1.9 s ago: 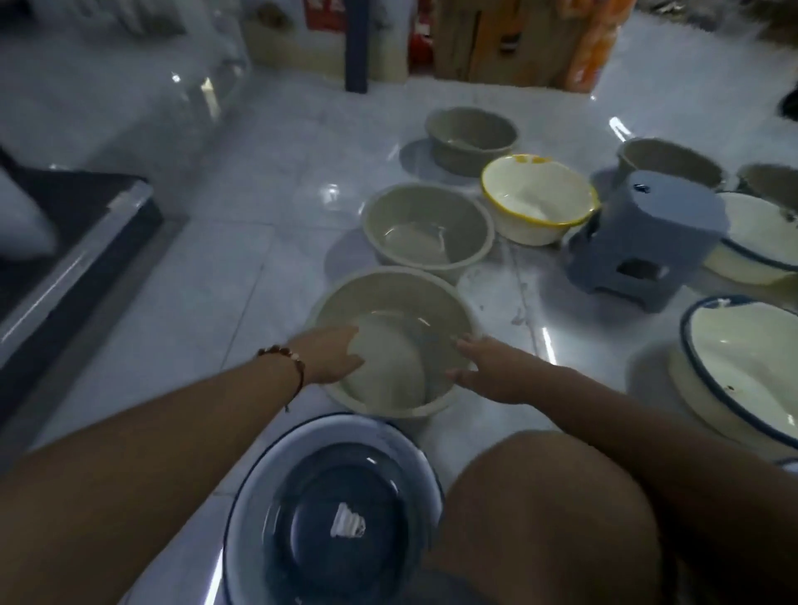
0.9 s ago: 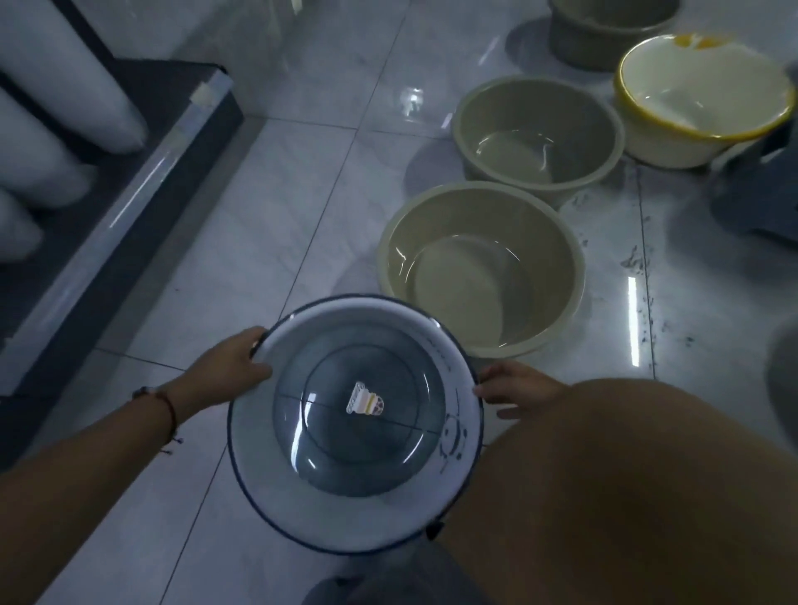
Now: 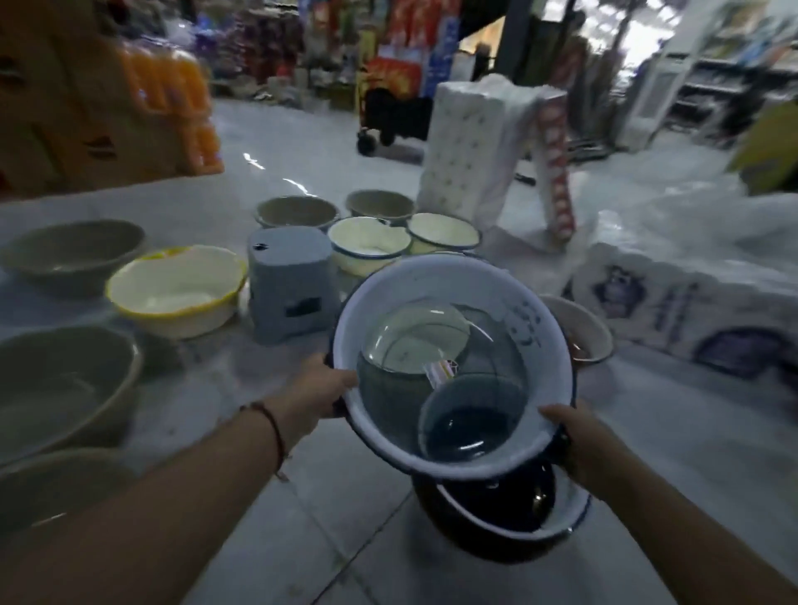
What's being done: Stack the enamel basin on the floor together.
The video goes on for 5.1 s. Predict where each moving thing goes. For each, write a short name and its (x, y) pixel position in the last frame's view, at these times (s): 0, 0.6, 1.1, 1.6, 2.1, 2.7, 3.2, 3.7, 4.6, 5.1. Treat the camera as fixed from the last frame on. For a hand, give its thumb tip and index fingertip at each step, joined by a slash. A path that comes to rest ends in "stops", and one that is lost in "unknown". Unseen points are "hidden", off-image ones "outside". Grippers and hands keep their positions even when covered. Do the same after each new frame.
blue and white panda basin: (451, 367) (493, 452) (481, 456) (475, 476) (475, 476) (475, 476) (475, 476) (475, 476) hidden hidden
brown and white basin: (579, 332) (579, 332) (579, 332) (579, 332) (579, 332) (551, 321) (570, 354) (542, 369) (511, 416) (515, 413)
left hand: (353, 384)/(354, 370) (450, 430)/(444, 422) (458, 444)/(450, 417) (478, 422)/(479, 392) (515, 365)/(512, 347) (502, 366)/(502, 353) (494, 351)/(492, 343) (477, 347)/(466, 360) (442, 404)/(429, 403) (319, 352)/(309, 319)
right hand: (534, 407)/(529, 409) (580, 486)/(576, 486) (571, 485)/(580, 471) (558, 425)/(572, 398) (547, 370)/(558, 362) (538, 355)/(549, 357) (617, 392)/(619, 391) (631, 430)/(638, 430) (572, 482)/(597, 490) (389, 384)/(397, 347)

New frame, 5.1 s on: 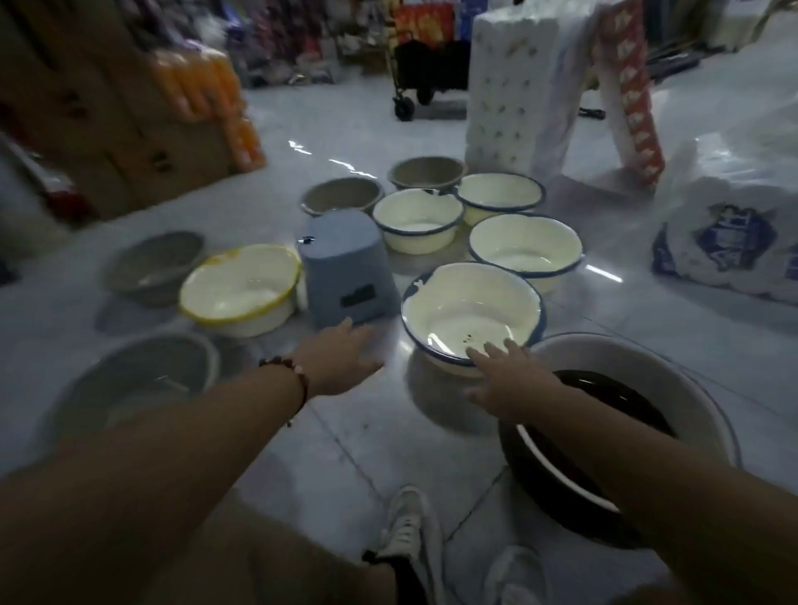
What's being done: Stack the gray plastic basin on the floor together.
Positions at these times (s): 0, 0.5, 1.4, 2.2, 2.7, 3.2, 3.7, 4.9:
gray plastic basin: hidden (74, 551) (118, 586) (129, 376) (146, 401) (158, 407) stops
left hand: (383, 356)/(370, 319) outside outside (30, 436)/(29, 448) (42, 438)/(31, 445) outside outside (12, 138)/(39, 141)
right hand: (462, 387)/(468, 344) (161, 545)/(167, 485) (204, 559)/(206, 551) (178, 354)/(188, 348) (171, 371)/(198, 361) outside outside (48, 145)/(85, 146)

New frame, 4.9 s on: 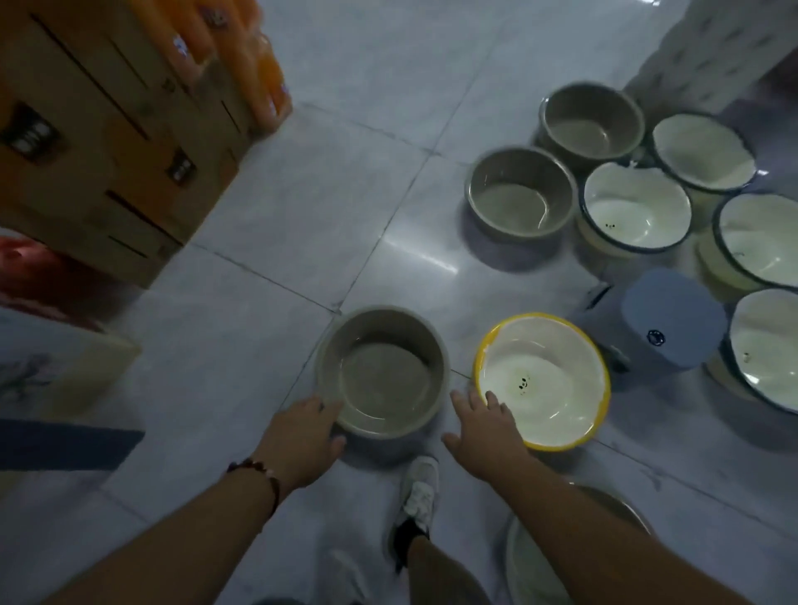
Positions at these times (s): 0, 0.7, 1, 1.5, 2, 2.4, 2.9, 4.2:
gray plastic basin: (382, 372) (384, 364) (400, 367) (608, 520) (592, 581) (615, 598) stops
left hand: (344, 434)/(340, 396) (330, 362)/(320, 340) (353, 343)/(349, 346) (543, 456)/(527, 436) (534, 499)/(529, 488) (557, 504)/(567, 482) (590, 351)/(635, 308) outside
right hand: (441, 429)/(455, 384) (398, 414)/(415, 420) (436, 420)/(445, 413) outside outside outside (664, 468)/(746, 450) (578, 54)/(615, 58)

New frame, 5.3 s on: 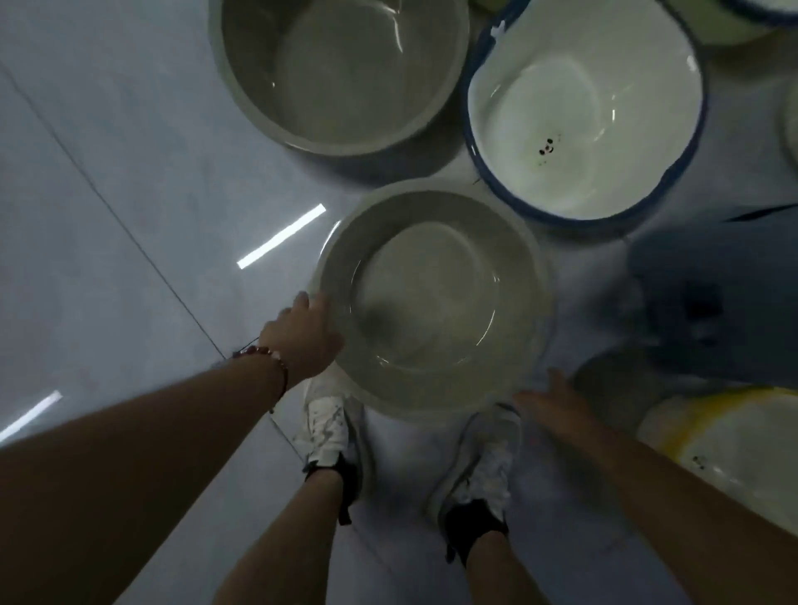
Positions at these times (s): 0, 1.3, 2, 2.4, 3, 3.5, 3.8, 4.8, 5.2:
gray plastic basin: (431, 297) hidden hidden hidden outside outside outside hidden hidden

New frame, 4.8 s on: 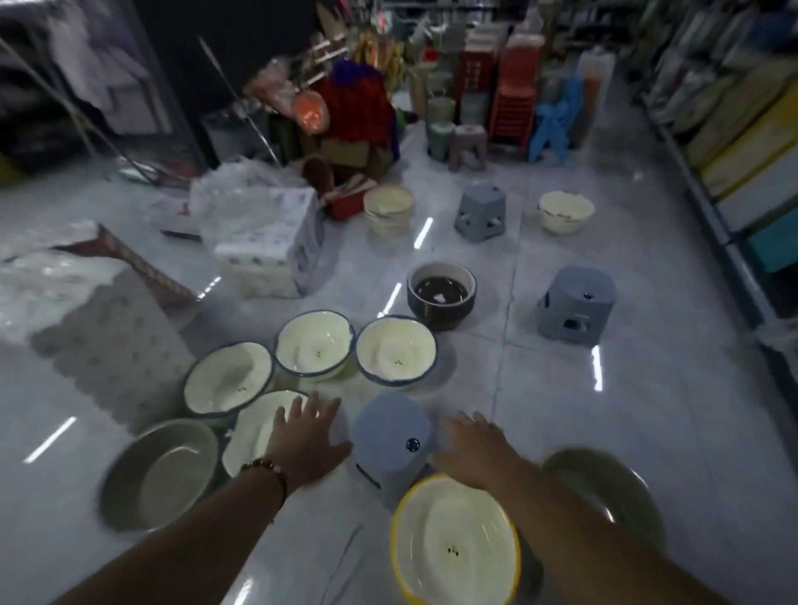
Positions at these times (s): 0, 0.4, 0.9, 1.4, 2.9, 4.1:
gray plastic basin: (160, 474) (160, 474) (160, 474) (160, 474) (140, 464) (297, 531)
left hand: (351, 440)/(336, 392) (196, 541)/(160, 487) outside outside (82, 507)/(82, 508) (203, 488)/(210, 477)
right hand: (428, 453)/(439, 419) (296, 494)/(310, 437) (76, 589)/(100, 518) outside/(6, 499) (154, 484)/(154, 487) outside

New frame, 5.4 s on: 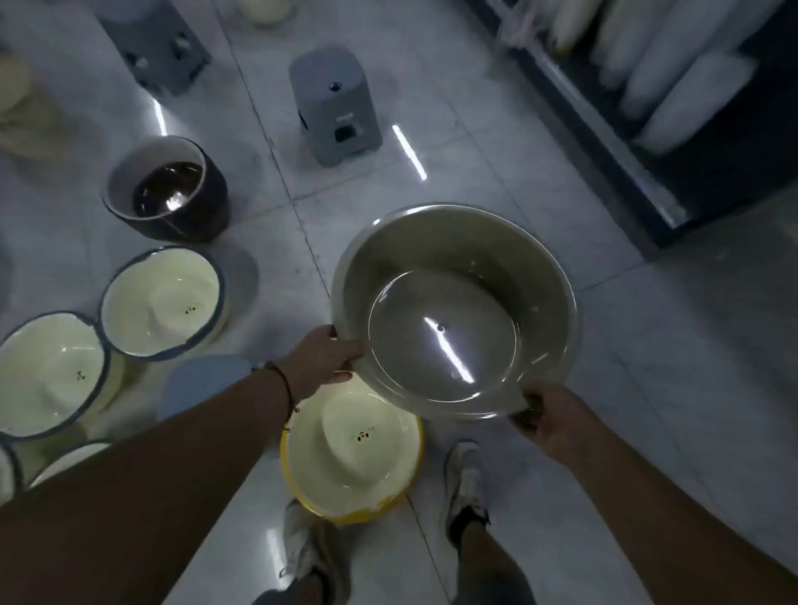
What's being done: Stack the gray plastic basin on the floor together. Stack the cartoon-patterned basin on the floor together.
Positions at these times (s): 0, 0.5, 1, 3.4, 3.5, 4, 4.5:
yellow-rimmed cartoon basin: (352, 445) (352, 445) (352, 445) hidden (56, 563) (73, 522) (101, 518)
left hand: (370, 345)/(359, 342) (401, 342)/(394, 349) (404, 353)/(399, 357) unknown
right hand: (517, 391)/(517, 386) (491, 352)/(496, 357) (485, 354)/(491, 360) unknown

